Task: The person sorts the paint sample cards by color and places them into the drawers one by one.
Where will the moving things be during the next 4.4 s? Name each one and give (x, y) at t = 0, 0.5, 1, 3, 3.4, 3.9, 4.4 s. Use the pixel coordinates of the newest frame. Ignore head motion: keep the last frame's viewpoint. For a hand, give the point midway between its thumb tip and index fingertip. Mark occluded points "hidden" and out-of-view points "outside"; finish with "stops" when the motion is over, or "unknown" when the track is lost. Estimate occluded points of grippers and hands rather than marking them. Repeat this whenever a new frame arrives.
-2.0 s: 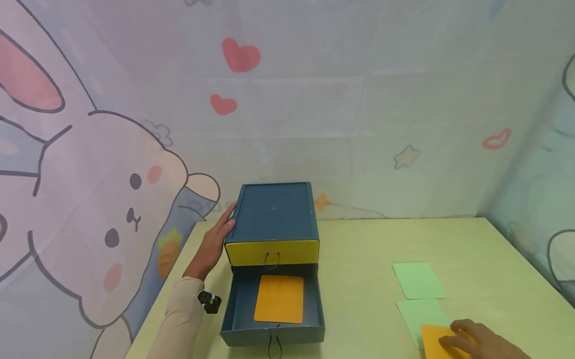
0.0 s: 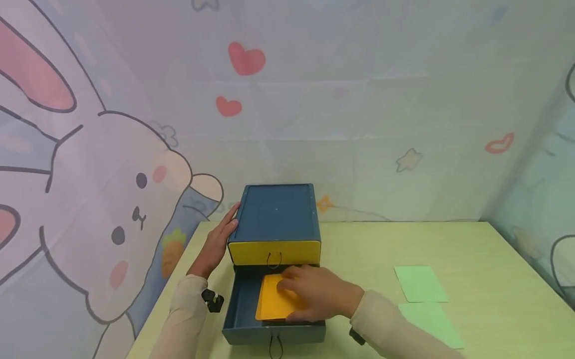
light green paint sample card: (432, 323) (432, 323) hidden (426, 321) (426, 322) (425, 321) (414, 309)
right hand: (281, 296) (278, 295) (314, 280) (408, 305) (403, 315) (402, 319) (392, 308)

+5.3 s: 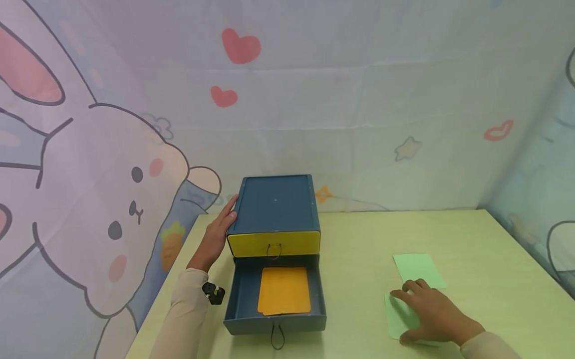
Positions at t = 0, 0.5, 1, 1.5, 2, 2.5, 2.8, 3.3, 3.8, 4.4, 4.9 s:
orange paint sample card: (287, 291) (287, 291) (287, 291) (284, 285) (284, 266) hidden hidden hidden hidden hidden hidden
blue drawer with loop handle: (276, 300) (276, 300) (275, 300) (274, 294) (275, 277) (277, 267) stops
yellow drawer with loop handle: hidden hidden hidden hidden hidden (278, 284) (278, 284) (277, 286) (277, 290) (276, 304) (277, 313)
right hand: (384, 309) (319, 344) (267, 336) (265, 319) (265, 289) (268, 270) (268, 274) (270, 285) (272, 292) (270, 324) (271, 343)

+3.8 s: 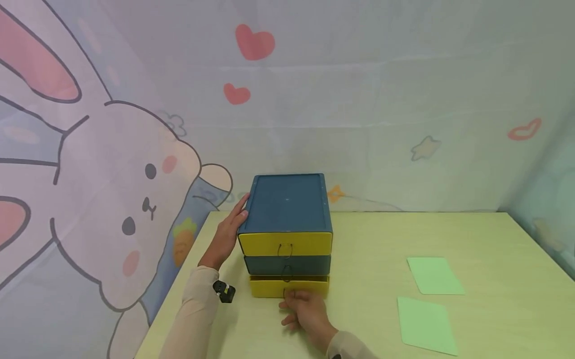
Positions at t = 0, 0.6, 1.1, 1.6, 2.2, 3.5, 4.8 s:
light green paint sample card: (426, 324) (426, 324) (426, 324) (426, 324) (425, 317) (408, 304) (337, 301)
yellow drawer with loop handle: (289, 287) (288, 301) (290, 311) stops
right hand: (284, 289) (283, 321) (283, 340) outside (406, 311) (395, 305) (332, 303)

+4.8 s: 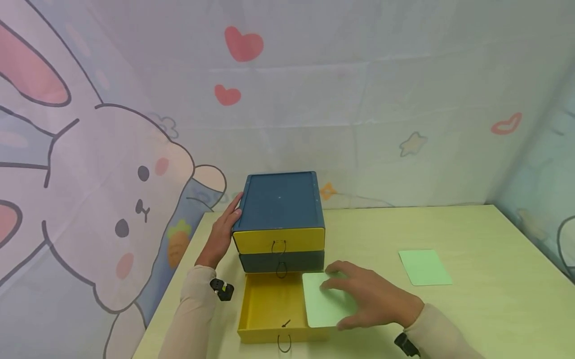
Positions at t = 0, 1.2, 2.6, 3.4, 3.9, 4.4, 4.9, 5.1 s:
light green paint sample card: (330, 299) (293, 303) stops
right hand: (325, 301) (291, 303) (288, 301) (288, 301) (287, 297) (325, 285) (366, 263) (381, 260)

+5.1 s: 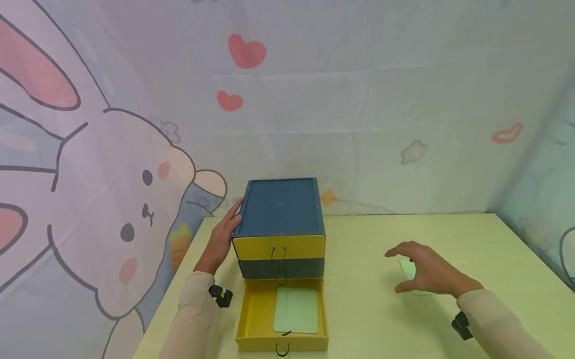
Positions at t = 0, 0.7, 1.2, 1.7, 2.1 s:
right hand: (382, 267) (408, 274) (413, 272) (413, 276) (405, 275)

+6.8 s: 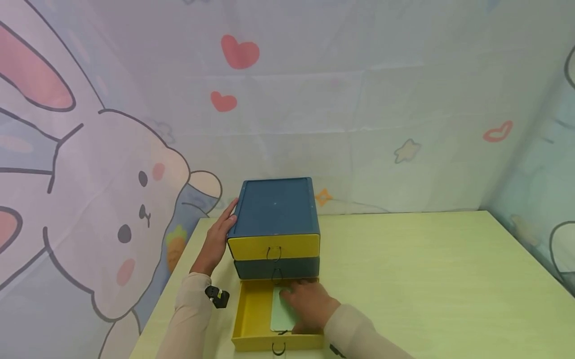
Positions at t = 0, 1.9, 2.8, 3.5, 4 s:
yellow drawer with loop handle: (279, 316) (279, 316) (280, 313) (280, 304) (280, 298)
light green paint sample card: (294, 309) (295, 308) (296, 303) (295, 292) (293, 286)
right hand: (287, 308) (272, 349) (276, 339) (276, 316) (277, 307)

